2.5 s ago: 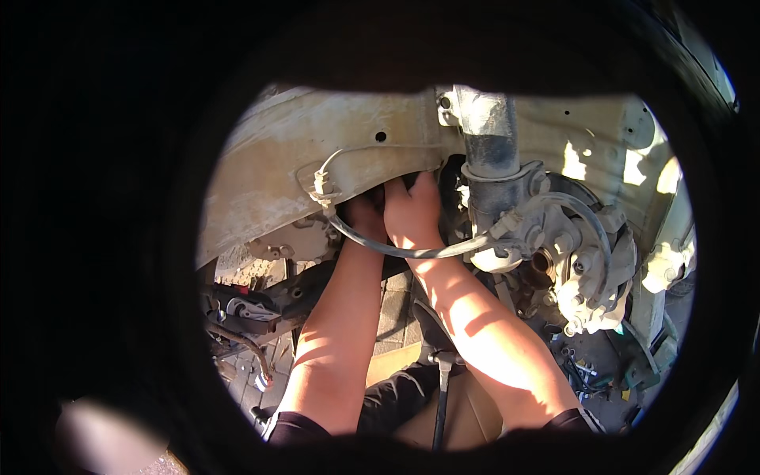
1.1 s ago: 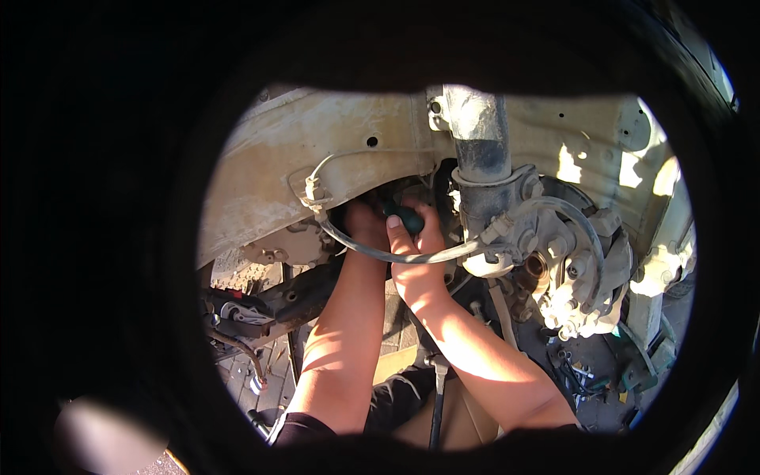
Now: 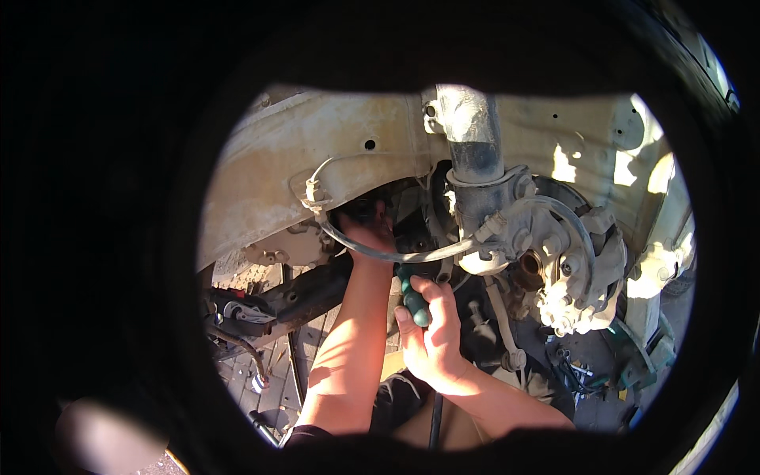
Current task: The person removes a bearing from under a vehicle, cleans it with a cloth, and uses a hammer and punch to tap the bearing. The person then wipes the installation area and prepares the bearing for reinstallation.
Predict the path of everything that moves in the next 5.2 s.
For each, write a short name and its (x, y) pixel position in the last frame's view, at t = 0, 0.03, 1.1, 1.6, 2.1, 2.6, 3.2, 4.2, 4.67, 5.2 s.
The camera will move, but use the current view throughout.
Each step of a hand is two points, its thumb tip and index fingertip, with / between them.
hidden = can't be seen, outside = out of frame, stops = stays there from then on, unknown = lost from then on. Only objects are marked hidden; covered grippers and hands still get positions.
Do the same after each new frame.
blue-rimmed ring bearing: (363, 211) (365, 213) (435, 406) (455, 426) (459, 428) (454, 424) (448, 426) (429, 415) (414, 428) (408, 436)
left hand: (337, 212)/(358, 198) (338, 215)/(360, 201) (398, 401)/(429, 379) (413, 432)/(429, 402) (475, 454)/(452, 415) (469, 444)/(442, 410) (463, 442)/(435, 411) (448, 435)/(417, 396) (418, 460)/(412, 405) (403, 471)/(419, 416)
right hand: (403, 311)/(416, 283) (408, 329)/(422, 301) (512, 422)/(515, 399) (451, 444)/(460, 405) (448, 451)/(474, 413) (454, 442)/(475, 407) (457, 437)/(471, 413) (468, 447)/(470, 432) stops

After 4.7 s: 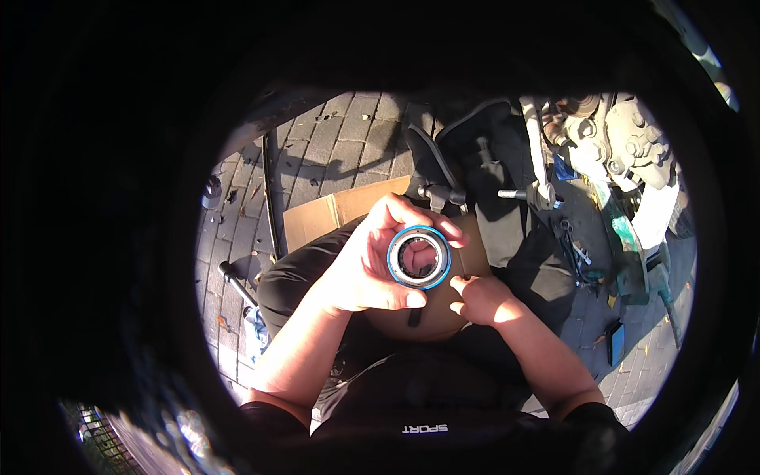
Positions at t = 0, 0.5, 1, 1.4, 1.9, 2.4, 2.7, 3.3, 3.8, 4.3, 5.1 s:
blue-rimmed ring bearing: (419, 258) (411, 269) (396, 264) (409, 278) (413, 264) (412, 267) (413, 264) (412, 265) (418, 264) (415, 265) (405, 273)
left hand: (421, 309)/(419, 223) (401, 325)/(427, 240) (338, 252)/(434, 275) (357, 256)/(440, 277) (374, 280)/(441, 239) (362, 265)/(437, 236) (370, 269)/(434, 228) (369, 276)/(430, 229) (374, 272)/(437, 232) (364, 259)/(435, 234) (337, 237)/(427, 241)
right hand: (456, 306)/(459, 289) (454, 307)/(456, 286) (444, 286)/(447, 242) (410, 308)/(408, 236) (406, 284)/(423, 232) (410, 293)/(420, 231) (407, 295)/(420, 227) (404, 295)/(422, 227) (403, 289)/(420, 227) (403, 294)/(420, 231) (396, 305)/(410, 237)

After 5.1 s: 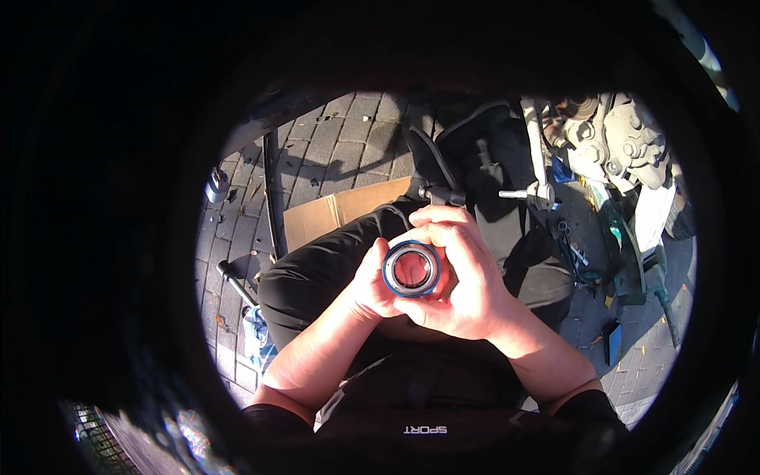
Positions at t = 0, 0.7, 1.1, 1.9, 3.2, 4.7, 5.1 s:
blue-rimmed ring bearing: (411, 270) (430, 249) (441, 256) (427, 266) (406, 256) (382, 285) (374, 269)
blue and white patterned cloth: (258, 340) (258, 340) (283, 380) (303, 344) (391, 309) (391, 334) (398, 311)
left hand: (344, 235)/(432, 239) (256, 344)/(240, 331) (264, 352)/(260, 352) (303, 327)/(299, 309) (390, 296)/(395, 268) (371, 324)/(393, 255) (357, 301)/(390, 242)
right hand: (401, 301)/(417, 234) (417, 267)/(449, 218) (428, 273)/(461, 225) (410, 294)/(444, 230) (403, 291)/(413, 219) (389, 334)/(383, 251) (401, 316)/(396, 237)

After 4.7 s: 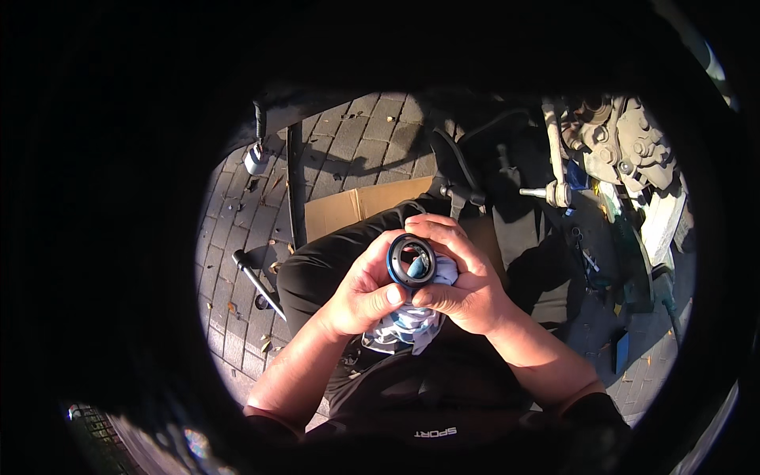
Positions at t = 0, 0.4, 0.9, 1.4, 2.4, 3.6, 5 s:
blue-rimmed ring bearing: (411, 261) (403, 247) (402, 229) (414, 238) (400, 224) (402, 226) (432, 245)
blue and white patterned cloth: (411, 317) (420, 294) (428, 291) (437, 288) (429, 287) (420, 295) (425, 301)
left hand: (400, 295)/(420, 237) (388, 273)/(417, 225) (393, 250)/(410, 220) (396, 261)/(422, 217) (372, 243)/(413, 213) (369, 234)/(424, 232) (432, 258)/(436, 237)
right hand: (416, 309)/(412, 229) (428, 291)/(424, 219) (424, 262)/(429, 246) (445, 231)/(437, 238) (432, 232)/(424, 234) (418, 268)/(426, 239) (455, 271)/(432, 215)

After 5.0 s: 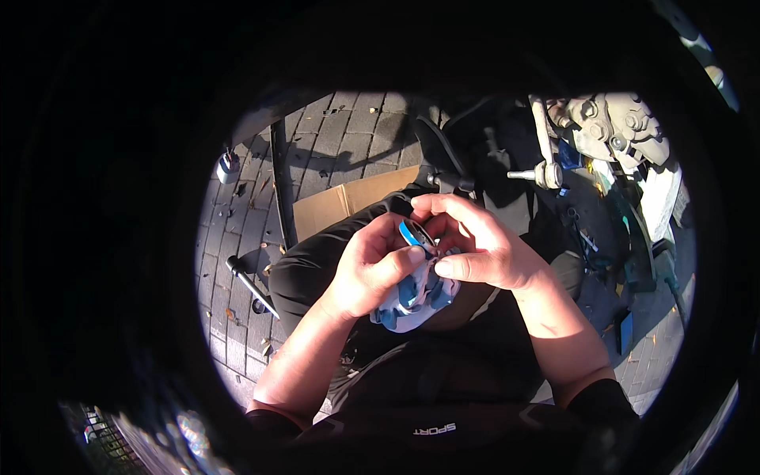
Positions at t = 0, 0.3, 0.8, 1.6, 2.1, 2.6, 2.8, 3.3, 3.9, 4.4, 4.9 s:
blue-rimmed ring bearing: (417, 237) (428, 250) (408, 275) (414, 271) (412, 265) (416, 267) (414, 278) (412, 275) (418, 280) (414, 293) (423, 294)
blue and white patterned cloth: (412, 297) (408, 307) (377, 292) (406, 301) (401, 301) (410, 304) (404, 306) (397, 301) (402, 304) (396, 279) (407, 295)
left hand: (417, 251)/(421, 228) (427, 269)/(425, 254) (348, 266)/(366, 262) (391, 287)/(391, 275) (389, 276)/(387, 276) (396, 280)/(390, 279) (392, 276)/(388, 277) (381, 279)/(389, 269) (394, 285)/(391, 280) (378, 244)/(387, 250) (406, 277)/(410, 276)
right hand: (440, 264)/(415, 206) (439, 283)/(420, 233) (401, 302)/(403, 254) (408, 295)/(411, 253) (406, 291)/(412, 249) (416, 292)/(419, 245) (415, 297)/(412, 249) (416, 294)/(409, 245) (418, 307)/(414, 254) (420, 322)/(414, 255) (435, 312)/(419, 265)

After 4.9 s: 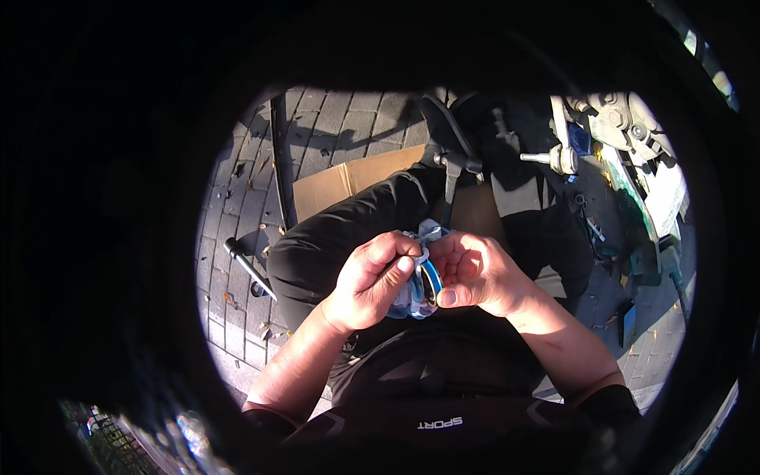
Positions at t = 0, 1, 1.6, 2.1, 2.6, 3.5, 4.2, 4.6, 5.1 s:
blue-rimmed ring bearing: (430, 279) (444, 257) (440, 237) (424, 249) (430, 261) (416, 267) (418, 273) (425, 250) (434, 248)
blue and white patterned cloth: (413, 280) (393, 272) (403, 272) (408, 265) (413, 275) (404, 281) (408, 291) (416, 294) (404, 279)
left hand: (413, 262)/(416, 260) (343, 229)/(356, 247) (367, 254)/(370, 264) (391, 242)/(392, 253) (403, 246)/(406, 253) (402, 247)/(406, 245) (406, 246)/(417, 248) (402, 252)/(420, 248) (380, 246)/(380, 258)
right hand: (443, 300)/(426, 249) (459, 272)/(444, 216) (452, 256)/(441, 199) (427, 280)/(422, 221) (436, 286)/(421, 240) (418, 290)/(412, 249) (418, 295)/(420, 254) (422, 273)/(428, 235) (428, 268)/(437, 231)

